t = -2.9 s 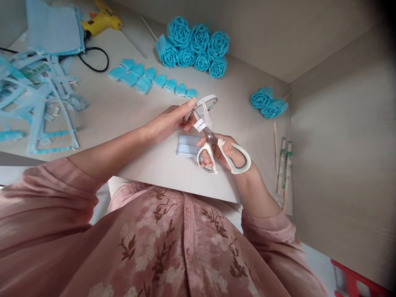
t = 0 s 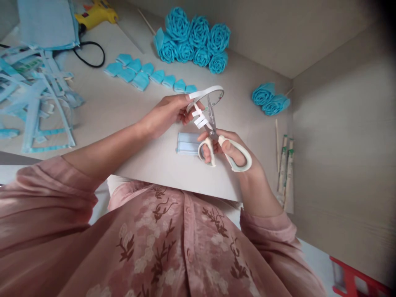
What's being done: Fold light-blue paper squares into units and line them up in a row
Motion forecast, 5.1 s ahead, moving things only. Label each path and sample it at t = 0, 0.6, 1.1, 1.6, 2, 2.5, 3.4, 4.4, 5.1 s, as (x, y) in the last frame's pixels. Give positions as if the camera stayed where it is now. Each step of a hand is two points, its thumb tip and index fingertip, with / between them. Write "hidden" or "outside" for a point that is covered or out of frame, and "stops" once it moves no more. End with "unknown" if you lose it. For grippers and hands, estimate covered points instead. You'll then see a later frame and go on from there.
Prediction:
white-handled scissors: (217, 142) (219, 138) (222, 139) (218, 144) (209, 151) (190, 178) (264, 188) (224, 163) (224, 163)
thin roll of white tape: (209, 97) (213, 103) (213, 101) (210, 102) (202, 107) (192, 84) (254, 132) stops
left hand: (197, 90)/(198, 112) (203, 103)/(197, 119) (200, 101)/(197, 119) (187, 78)/(208, 118) (202, 117)/(193, 122) (194, 85)/(191, 100) (232, 88)/(225, 100) (189, 111)/(189, 117) (192, 131)/(193, 135)
right hand: (225, 142)/(200, 141) (227, 136)/(201, 138) (228, 133)/(200, 137) (225, 141)/(201, 145) (204, 154)/(191, 149) (177, 193)/(177, 172) (267, 186)/(255, 189) (243, 135)/(238, 135) (202, 141)/(204, 136)

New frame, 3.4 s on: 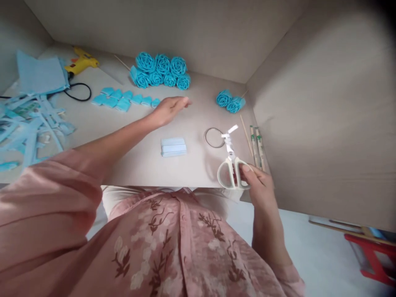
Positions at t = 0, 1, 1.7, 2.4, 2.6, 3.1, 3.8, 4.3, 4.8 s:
white-handled scissors: (233, 164) (198, 153) stops
light-blue paper square: (173, 146) (173, 146) (173, 146) (170, 144) (169, 139) (167, 125) (160, 123) (161, 123) (164, 124)
left hand: (191, 97)/(193, 107) (166, 120)/(168, 126) (172, 135)/(174, 139) (168, 138)/(168, 138) (169, 133)/(171, 131) (169, 123)/(166, 125) (168, 124)/(167, 124) (168, 120)/(173, 124) (170, 129)/(177, 112)
right hand: (240, 166)/(234, 172) (213, 131)/(211, 132) (183, 142)/(184, 138) (176, 139)/(178, 140) (177, 133)/(177, 135) (178, 128)/(182, 115) (180, 131)/(181, 118) (175, 126)/(176, 128) (168, 130)/(175, 105)

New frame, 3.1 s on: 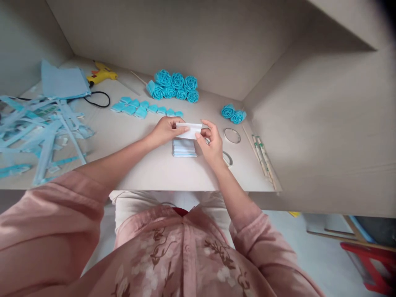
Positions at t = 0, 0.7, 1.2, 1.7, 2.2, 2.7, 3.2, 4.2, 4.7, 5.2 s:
light-blue paper square: (189, 130) (188, 128) (188, 127) (189, 130) (190, 121) (191, 123) (192, 120) (189, 122) (193, 122) (195, 120)
left hand: (190, 130)/(184, 131) (194, 129)/(188, 130) (194, 125)/(193, 130) (191, 134)/(195, 120) (194, 127)/(186, 133) (195, 128)/(186, 136) (194, 124)/(190, 132) (191, 129)/(186, 136) stops
right hand: (196, 134)/(199, 123) (200, 137)/(201, 125) (196, 132)/(195, 134) (192, 135)/(194, 114) (196, 124)/(193, 112) (195, 129)/(195, 112) (197, 127)/(197, 111) (193, 130)/(194, 131) (196, 127)/(195, 116) (197, 126)/(195, 112)

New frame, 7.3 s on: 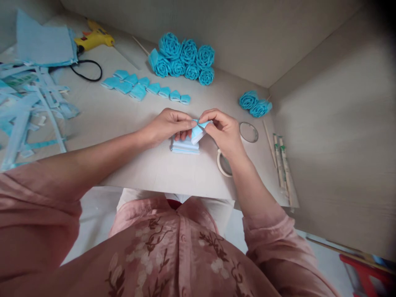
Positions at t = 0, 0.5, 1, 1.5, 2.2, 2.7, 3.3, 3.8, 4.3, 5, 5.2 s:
light-blue paper square: (199, 131) (197, 128) (199, 125) (201, 121) (197, 113) (200, 120) (200, 122) (196, 115) stops
left hand: (202, 124)/(190, 135) (196, 121)/(188, 131) (194, 120)/(192, 129) (198, 124)/(192, 132) (194, 117)/(186, 126) (198, 126)/(190, 131) (197, 128)/(186, 134) (199, 119)/(186, 128) (198, 119)/(186, 127) (201, 121)/(186, 130) (201, 123)/(187, 131)
right hand: (204, 125)/(199, 125) (205, 116)/(197, 114) (194, 124)/(195, 110) (199, 120)/(200, 102) (196, 125)/(199, 101) (197, 123)/(199, 101) (205, 117)/(200, 102) (209, 117)/(207, 98) (197, 126)/(197, 125) (198, 121)/(199, 106) (197, 121)/(196, 106)

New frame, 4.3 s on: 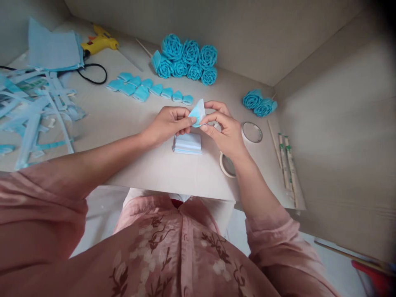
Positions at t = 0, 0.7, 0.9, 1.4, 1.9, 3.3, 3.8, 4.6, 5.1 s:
light-blue paper square: (198, 113) (199, 114) (198, 115) (199, 131) (198, 127) (196, 124) (196, 124) (196, 121) (197, 125)
left hand: (200, 119)/(188, 128) (203, 122)/(189, 131) (203, 123)/(189, 131) (203, 137)/(191, 140) (208, 129)/(194, 134) (199, 128)/(189, 130) (199, 127)/(191, 129) (197, 124)/(190, 126) (201, 126)/(192, 128)
right hand: (199, 126)/(199, 126) (200, 122)/(201, 106) (199, 122)/(198, 106) (198, 123)/(199, 124) (204, 124)/(193, 124) (201, 121)/(200, 108) (200, 121)/(199, 108) (221, 137)/(219, 137) (228, 133)/(224, 132)

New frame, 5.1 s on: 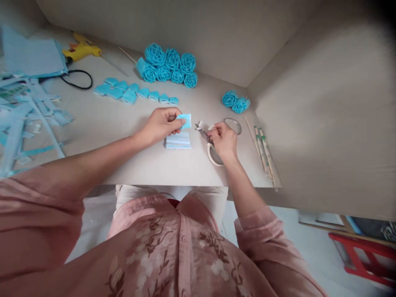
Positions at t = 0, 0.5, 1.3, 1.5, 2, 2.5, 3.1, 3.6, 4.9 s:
left hand: (188, 123)/(180, 125) (189, 126)/(184, 128) (195, 127)/(186, 128) (194, 127)/(185, 129) (187, 124)/(184, 128) (191, 130)/(183, 133) (190, 122)/(180, 125) (191, 126)/(180, 128) (186, 121)/(178, 127)
right hand: (212, 129)/(210, 128) (198, 124)/(190, 124) (195, 127)/(188, 126) (196, 126)/(188, 127) (197, 129)/(187, 128) (189, 127)/(183, 113) (193, 117)/(187, 106) (194, 116)/(190, 106) (205, 131)/(204, 130)

